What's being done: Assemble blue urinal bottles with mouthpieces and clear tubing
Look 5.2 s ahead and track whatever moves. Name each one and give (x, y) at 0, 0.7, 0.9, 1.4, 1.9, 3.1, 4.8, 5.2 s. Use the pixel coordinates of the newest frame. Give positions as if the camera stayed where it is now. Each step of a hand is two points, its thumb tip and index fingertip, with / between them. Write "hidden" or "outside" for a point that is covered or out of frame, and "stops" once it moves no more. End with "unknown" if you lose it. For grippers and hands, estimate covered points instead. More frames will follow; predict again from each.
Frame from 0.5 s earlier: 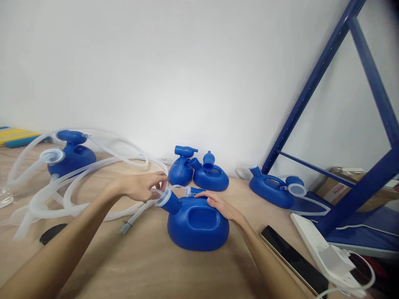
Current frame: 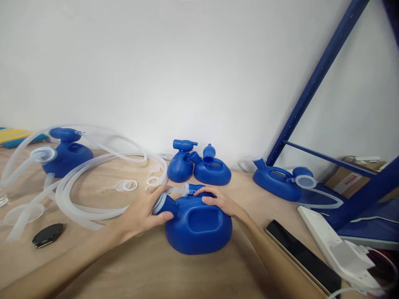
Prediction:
clear corrugated tube with cap: (62, 198) (56, 193) (52, 204) (65, 202) (66, 199) (54, 205) (42, 127) (30, 195)
left hand: (171, 210)/(172, 187) (166, 220)/(176, 193) (174, 221)/(187, 208) (180, 205)/(175, 210) (178, 206)/(175, 210) (179, 204)/(175, 210) (69, 101)/(69, 98) (86, 139)/(101, 140)

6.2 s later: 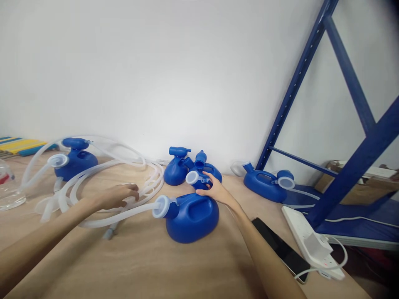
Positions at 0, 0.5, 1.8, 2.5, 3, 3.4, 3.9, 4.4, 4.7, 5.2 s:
blue mouthpiece: (201, 181) (216, 155) hidden (195, 167) (192, 167) (215, 158) (219, 154) (212, 157) (214, 157) (213, 160)
clear corrugated tube with cap: (63, 199) (69, 184) (52, 181) (69, 168) (65, 165) (52, 164) (59, 167) (65, 169) (66, 167) (53, 161)
left hand: (131, 200)/(136, 199) (171, 154)/(176, 159) (170, 153)/(174, 163) (168, 161)/(171, 167) (175, 161)/(173, 167) (177, 164)/(180, 148) (171, 156)/(173, 166) (175, 153)/(185, 149) (173, 154)/(185, 151) (176, 159)/(174, 176)
right hand: (195, 191)/(200, 171) (247, 142)/(216, 143) unknown

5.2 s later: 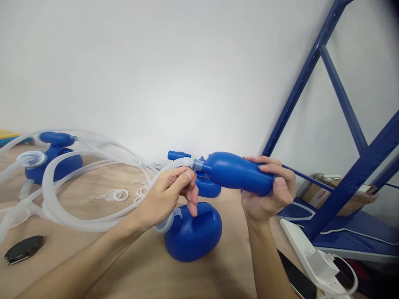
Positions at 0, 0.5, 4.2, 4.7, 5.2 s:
blue urinal bottle: (193, 233) (193, 233) (240, 150) (127, 142) (106, 164)
blue mouthpiece: (237, 174) (235, 173) (298, 144) (144, 119) (115, 138)
clear corrugated tube with cap: (48, 183) (42, 182) (193, 90) (226, 99) (182, 122)
left hand: (194, 169)/(191, 190) (201, 167)/(199, 188) (124, 131)/(125, 109) (111, 128)/(106, 124) (120, 156)/(106, 146)
right hand: (277, 177)/(259, 171) (273, 177)/(258, 171) (253, 153)/(262, 148) (138, 134)/(144, 130) (112, 149)/(116, 148)

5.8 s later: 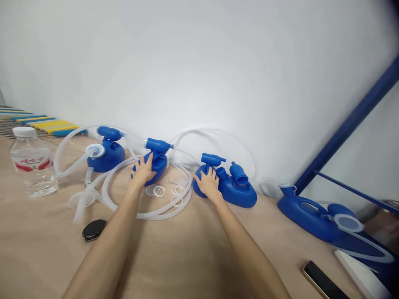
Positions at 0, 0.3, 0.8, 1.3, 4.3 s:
blue urinal bottle: (152, 167) (154, 168) (162, 175) stops
blue mouthpiece: (158, 146) (159, 147) (169, 151) stops
clear corrugated tube with cap: (235, 139) (239, 143) (242, 144) stops
blue urinal bottle: (204, 182) (209, 193) (227, 224) (231, 229) (239, 237)
blue mouthpiece: (212, 159) (212, 167) (224, 188) (227, 192) (234, 202)
white plastic ring: (160, 191) (160, 191) (169, 185) (179, 179) (205, 191)
left hand: (158, 172)/(152, 153) (150, 170)/(147, 153) (169, 188)/(167, 183) (186, 183)/(175, 184) (214, 188)/(209, 189)
right hand: (196, 175)/(198, 170) (210, 184)/(211, 189) (222, 202)/(231, 174) (223, 207)/(227, 178) (230, 218)/(231, 183)

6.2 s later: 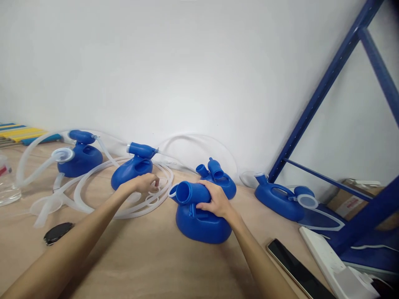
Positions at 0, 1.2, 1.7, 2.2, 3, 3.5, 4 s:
blue urinal bottle: (203, 222) (206, 221) (205, 222) (205, 222) (212, 226) (207, 223) (210, 220)
blue mouthpiece: (193, 194) (207, 190) (210, 198) (208, 198) (209, 195) (212, 193) (216, 193)
white plastic ring: (173, 192) hidden hidden hidden (174, 191) (178, 186) (183, 189)
white plastic ring: hidden (190, 182) (193, 192) (189, 194) (199, 207) (211, 207) (215, 205)
left hand: (159, 188)/(156, 187) (194, 192)/(198, 173) (195, 209)/(208, 177) (190, 209)/(206, 181) (209, 224)/(212, 221) (197, 211)/(217, 200) unknown
right hand: (194, 205)/(195, 182) (207, 190)/(203, 190) (210, 193)/(212, 199) (212, 183)/(199, 185) (215, 212)/(215, 210) (218, 211)/(214, 203) (220, 210)/(214, 199)

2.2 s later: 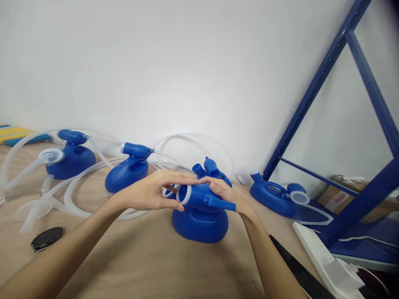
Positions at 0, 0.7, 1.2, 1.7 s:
blue urinal bottle: (199, 222) (208, 225) (203, 222) (206, 219)
blue mouthpiece: (203, 198) (205, 195) (208, 192) (212, 192)
white plastic ring: hidden (169, 191) (174, 186) (179, 188)
white plastic ring: (184, 194) (195, 207) (207, 206) (211, 204)
left hand: (185, 209)/(201, 180) (205, 223)/(208, 220) (193, 211)/(213, 199) unknown
right hand: (207, 182)/(195, 184) (210, 211)/(211, 208) (214, 210)/(210, 202) (216, 209)/(210, 198)

